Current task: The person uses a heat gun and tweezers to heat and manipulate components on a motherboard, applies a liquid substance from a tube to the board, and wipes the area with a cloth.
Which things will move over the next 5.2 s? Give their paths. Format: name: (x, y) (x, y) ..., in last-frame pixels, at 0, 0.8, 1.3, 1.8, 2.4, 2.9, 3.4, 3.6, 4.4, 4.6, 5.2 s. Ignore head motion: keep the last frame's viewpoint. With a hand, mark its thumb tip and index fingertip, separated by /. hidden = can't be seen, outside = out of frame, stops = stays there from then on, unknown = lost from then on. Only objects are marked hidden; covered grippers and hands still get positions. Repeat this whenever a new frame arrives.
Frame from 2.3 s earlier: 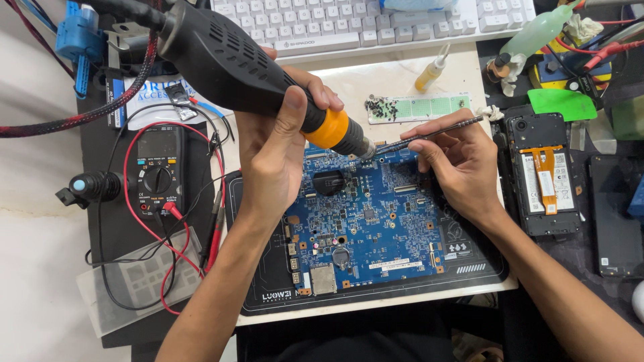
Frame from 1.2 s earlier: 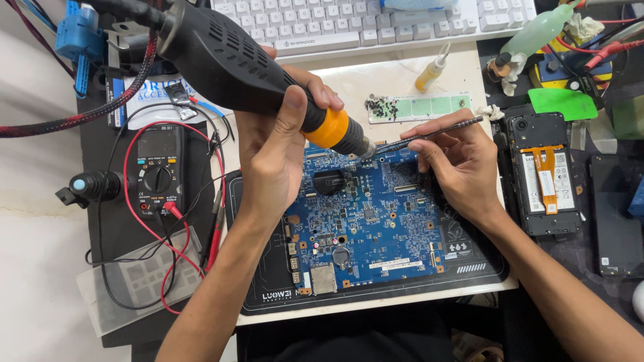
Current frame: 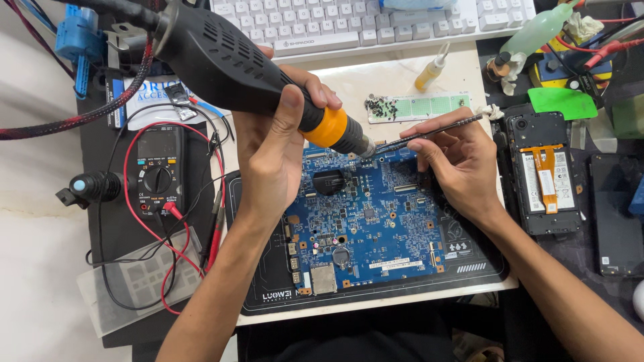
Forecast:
black and orange heat gun: (254, 80) (256, 81) (258, 82) (256, 81) (253, 79) (253, 80) (253, 79) (252, 80) (298, 74) (367, 60) (457, 67)
dark metal tweezers: (425, 135) (425, 136) (425, 136) (425, 135) (425, 135) (424, 136) (425, 135) (425, 136) (548, 115) (575, 117) (562, 119)
left hand: (288, 96)/(273, 54) (291, 97)/(272, 53) (292, 98)/(273, 55) (290, 96)/(272, 53) (285, 94)/(272, 55) (285, 95)/(272, 54) (285, 95)/(272, 56) (283, 93)/(271, 57) (330, 83)/(316, 41) (403, 75)/(400, 52) (493, 72)/(489, 62)
right hand: (416, 143)/(425, 130) (416, 143)/(424, 130) (415, 143)/(425, 130) (416, 143)/(425, 129) (415, 143)/(424, 130) (415, 144)/(424, 130) (415, 144)/(425, 131) (416, 144)/(425, 131) (531, 132)/(538, 120) (552, 135)/(557, 122) (544, 135)/(547, 121)

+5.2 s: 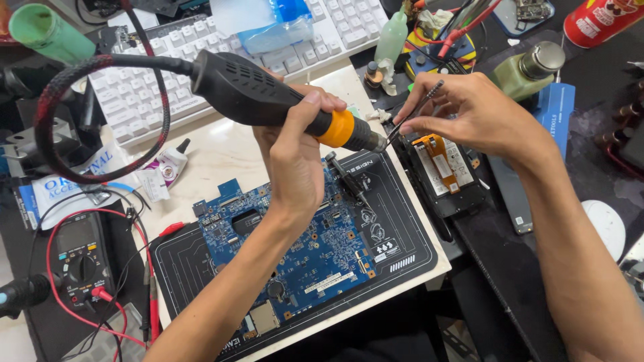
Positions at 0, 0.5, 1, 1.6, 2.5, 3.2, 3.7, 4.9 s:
black and orange heat gun: (282, 103) (285, 102) (272, 101) (140, 145) (106, 174) (115, 175) (114, 176) (123, 176)
dark metal tweezers: (414, 113) (414, 112) (411, 113) (355, 130) (315, 155) stops
left hand: (313, 99)/(309, 90) (319, 100)/(319, 96) (302, 97)/(276, 69) (180, 141)/(158, 117) (146, 167)/(145, 154) (151, 170)/(130, 143) (151, 170)/(132, 145) (155, 170)/(148, 153)
right hand: (404, 130)/(405, 117) (404, 129)/(405, 116) (403, 129)/(404, 118) (351, 141)/(349, 129) (310, 165)/(312, 152) stops

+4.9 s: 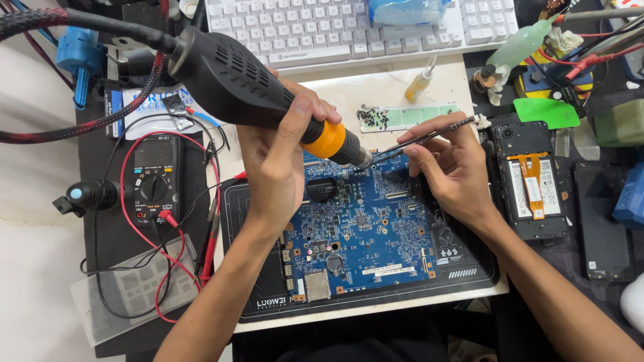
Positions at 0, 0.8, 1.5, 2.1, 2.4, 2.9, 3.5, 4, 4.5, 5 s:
dark metal tweezers: (420, 139) (423, 151) (423, 147) stops
left hand: (299, 102)/(291, 84) (296, 102)/(280, 74) (296, 103)/(283, 75) (298, 102)/(290, 83) (301, 102)/(304, 104) (296, 101)/(293, 94) (302, 104)/(300, 102) (300, 103)/(290, 87) (297, 102)/(278, 70) (296, 102)/(280, 75)

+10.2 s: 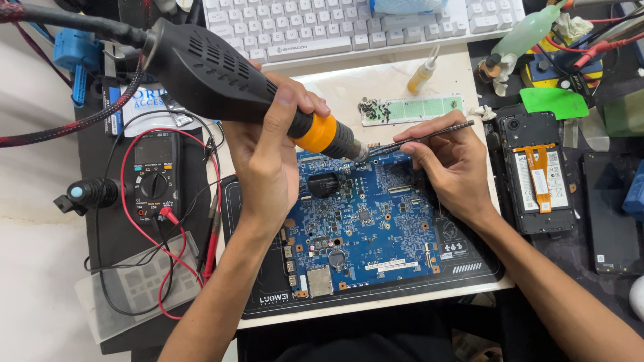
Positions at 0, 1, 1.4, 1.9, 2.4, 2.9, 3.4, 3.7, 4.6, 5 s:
dark metal tweezers: (420, 139) (419, 139) (419, 139) (419, 139) (420, 139) (422, 139) (430, 130) (431, 129) (427, 136) (428, 136)
right hand: (408, 146)/(419, 134) (408, 147)/(418, 135) (408, 148)/(419, 135) (408, 148)/(419, 135) (408, 148)/(419, 135) (409, 147)/(420, 134) (419, 138)/(432, 124) (419, 136)/(432, 124) (415, 142)/(426, 130) (415, 143)/(426, 129)

